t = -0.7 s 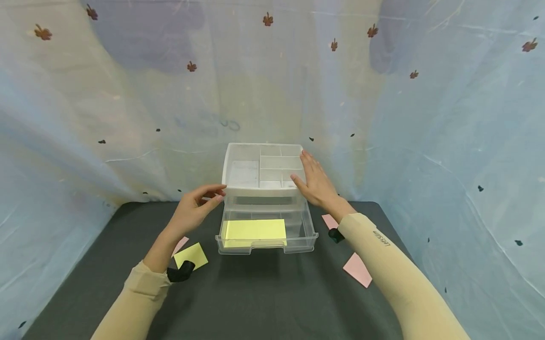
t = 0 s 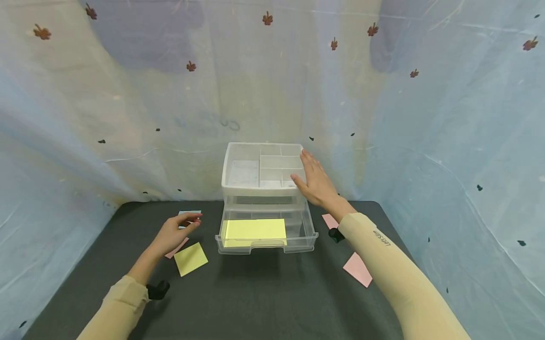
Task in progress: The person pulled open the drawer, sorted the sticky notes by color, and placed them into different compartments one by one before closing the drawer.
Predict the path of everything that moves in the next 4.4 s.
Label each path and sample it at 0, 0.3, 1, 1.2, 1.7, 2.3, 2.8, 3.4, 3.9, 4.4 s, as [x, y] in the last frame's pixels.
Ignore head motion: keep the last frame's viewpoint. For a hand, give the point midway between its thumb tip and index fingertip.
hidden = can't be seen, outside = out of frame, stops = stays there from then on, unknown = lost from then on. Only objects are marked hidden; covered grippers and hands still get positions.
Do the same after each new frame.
yellow sticky note pad: [191, 259] [191, 259] [192, 258] [192, 258] [192, 258] [192, 258] [191, 257] [189, 252] [186, 234] [192, 212]
left hand: [196, 220] [192, 231] [189, 252] [190, 254] [190, 255] [188, 252] [186, 244] [184, 239] [178, 221] [180, 200]

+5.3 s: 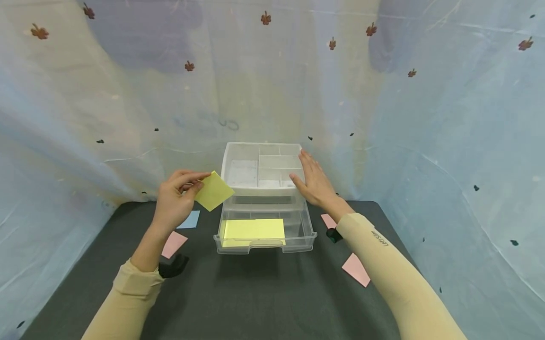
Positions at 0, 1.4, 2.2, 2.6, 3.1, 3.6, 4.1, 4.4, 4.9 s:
yellow sticky note pad: [214, 191] [283, 210] [292, 226] [293, 227] [291, 229] stops
left hand: [201, 180] [280, 199] [292, 214] [293, 215] [293, 218] [292, 221] [291, 224] [291, 219] [284, 210]

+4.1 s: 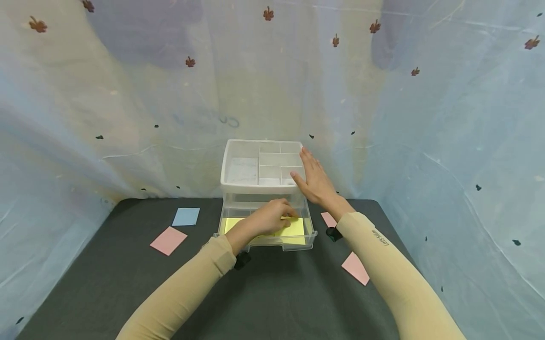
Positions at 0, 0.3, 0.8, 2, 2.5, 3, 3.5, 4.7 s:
left hand: [291, 223] [292, 218] [285, 209] [265, 255] [272, 265] [267, 252] [263, 244] [263, 234]

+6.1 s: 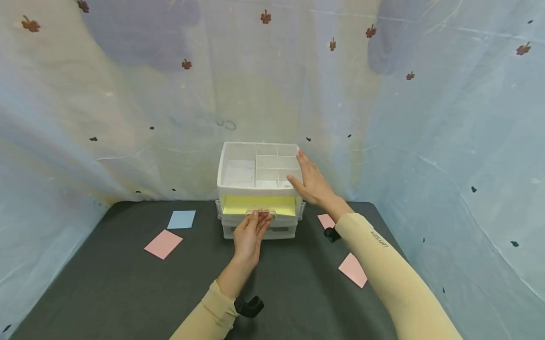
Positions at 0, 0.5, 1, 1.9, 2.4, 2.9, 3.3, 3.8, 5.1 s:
left hand: [257, 211] [258, 205] [256, 202] [255, 223] [253, 223] [252, 220] [253, 219] [253, 220] [256, 240]

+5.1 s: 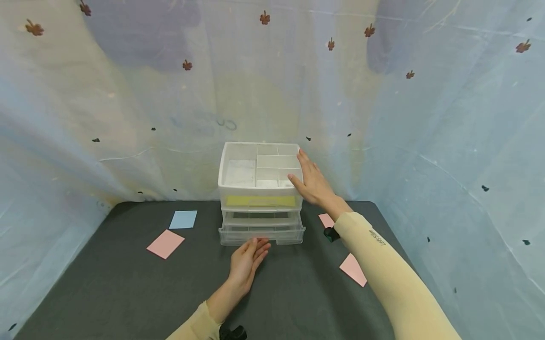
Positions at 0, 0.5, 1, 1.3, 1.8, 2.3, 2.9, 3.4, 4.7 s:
left hand: [257, 239] [257, 248] [256, 249] [257, 253] [244, 259] [211, 253] [173, 238] [154, 233] [159, 243]

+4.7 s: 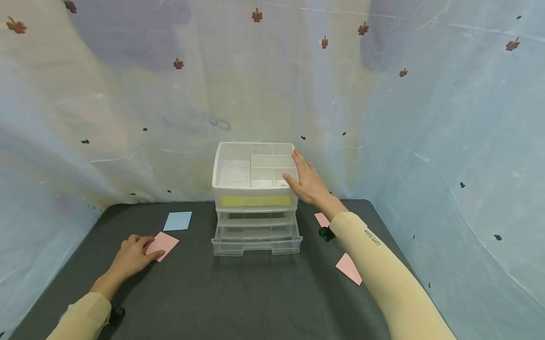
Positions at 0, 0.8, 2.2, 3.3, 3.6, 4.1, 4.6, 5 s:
pink sticky note pad: [161, 246] [161, 246] [166, 241] [185, 219] [201, 216] [230, 217] [257, 219] [271, 223]
left hand: [153, 246] [152, 245] [154, 232] [171, 212] [187, 209] [217, 208] [247, 211] [266, 215]

